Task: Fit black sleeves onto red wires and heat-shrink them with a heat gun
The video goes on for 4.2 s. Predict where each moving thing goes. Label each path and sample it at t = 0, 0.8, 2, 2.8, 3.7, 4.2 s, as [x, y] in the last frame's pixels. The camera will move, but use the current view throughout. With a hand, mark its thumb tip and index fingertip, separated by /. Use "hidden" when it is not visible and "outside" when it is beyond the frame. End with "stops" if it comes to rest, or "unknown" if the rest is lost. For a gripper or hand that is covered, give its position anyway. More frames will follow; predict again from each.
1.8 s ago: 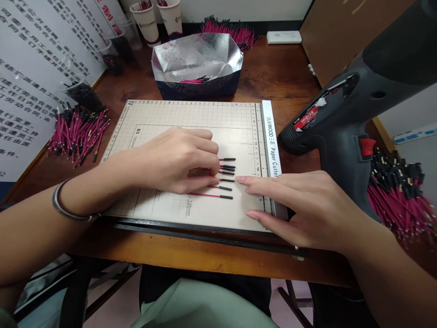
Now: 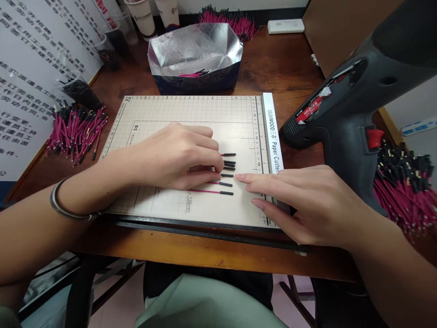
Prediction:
red wire with black sleeve: [221, 176] [222, 176] [221, 176] [210, 175] stops
left hand: [220, 174]/[213, 180] [221, 174]/[213, 179] [220, 175]/[210, 180] [220, 163]/[213, 167] stops
right hand: [257, 197]/[244, 186] [250, 202]/[242, 186] [248, 200]/[246, 189] [249, 195]/[245, 179] [257, 173]/[244, 167] [253, 180]/[243, 172]

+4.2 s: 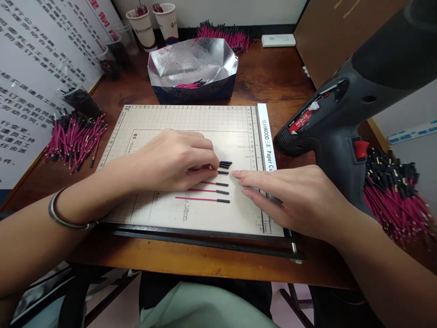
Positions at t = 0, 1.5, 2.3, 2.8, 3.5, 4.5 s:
red wire with black sleeve: [218, 172] [218, 178] [210, 177] stops
left hand: [214, 169]/[211, 174] [214, 174]/[211, 179] [215, 163]/[210, 165] stops

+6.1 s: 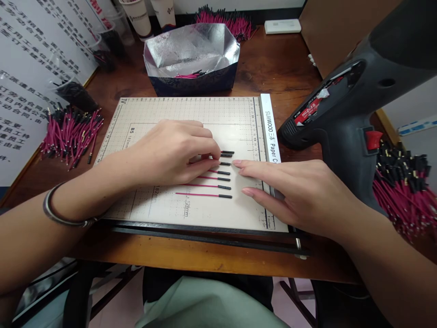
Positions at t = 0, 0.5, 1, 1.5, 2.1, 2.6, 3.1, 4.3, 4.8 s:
left hand: [214, 159]/[211, 164] [215, 160]/[211, 165] [216, 160]/[212, 164] [216, 160]/[212, 165] [215, 161]/[212, 165] [215, 162]/[211, 165] [216, 160]/[211, 165] [218, 150]/[212, 156] [215, 147]/[210, 155]
right hand: [247, 189]/[241, 173] [247, 188]/[243, 178] [246, 190]/[242, 178] [246, 190]/[241, 178] [247, 187]/[241, 178] [246, 189]/[241, 178] [246, 189]/[240, 177] [247, 178]/[239, 163] [248, 177]/[239, 163]

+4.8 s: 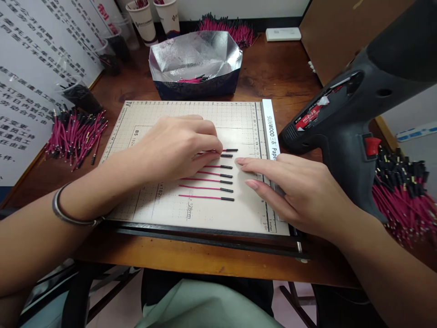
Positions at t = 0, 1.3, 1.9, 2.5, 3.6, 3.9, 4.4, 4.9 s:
left hand: [218, 151]/[213, 158] [220, 156]/[217, 159] [218, 155]/[218, 161] [220, 156]/[219, 160] [225, 148]/[222, 153] stops
right hand: [250, 181]/[241, 166] [249, 183]/[240, 169] [246, 186]/[242, 172] [247, 184]/[242, 170] [248, 168]/[245, 156] [245, 174]/[240, 160] [243, 179]/[238, 158] [242, 181]/[238, 160]

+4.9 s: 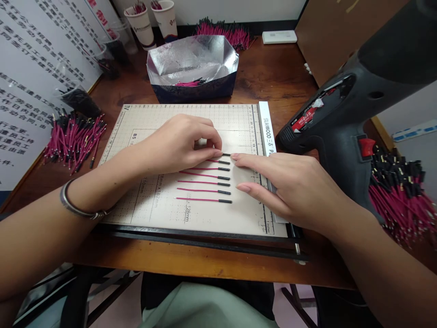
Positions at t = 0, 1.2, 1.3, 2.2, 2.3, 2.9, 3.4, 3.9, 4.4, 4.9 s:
red wire with black sleeve: [213, 161] [213, 161] [213, 161] [221, 162] [221, 162] [222, 163] [222, 162] [222, 162] [222, 162] [218, 162]
left hand: [218, 150]/[216, 157] [220, 149]/[214, 155] [220, 152]/[214, 158] [217, 157]/[216, 164] [217, 157]/[216, 164] [216, 158]/[215, 163] [217, 158]/[215, 163] [215, 158]/[215, 164] stops
right hand: [239, 183]/[236, 162] [242, 182]/[240, 169] [241, 184]/[239, 172] stops

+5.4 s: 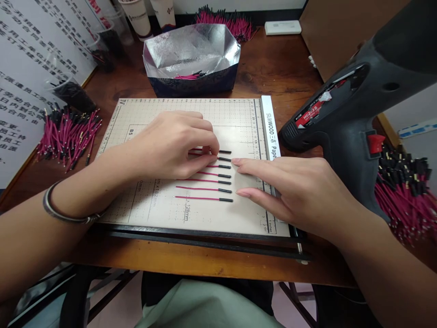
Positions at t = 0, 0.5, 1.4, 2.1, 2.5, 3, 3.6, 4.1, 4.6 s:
black heat gun: [375, 93] [375, 93] [375, 93] outside outside hidden hidden hidden hidden
red wire with black sleeve: [218, 159] [219, 159] [208, 157] stops
left hand: [213, 156]/[211, 161] [215, 157]/[211, 162] [217, 157]/[209, 157] [198, 127]/[174, 141] [149, 155]/[144, 179] [171, 151]/[169, 168] [144, 150]/[151, 171] [130, 152]/[135, 196] [158, 157]/[150, 197]
right hand: [238, 189]/[239, 171] [238, 190]/[241, 172] [246, 179]/[247, 169] [331, 159]/[359, 116] [330, 160]/[368, 118] unknown

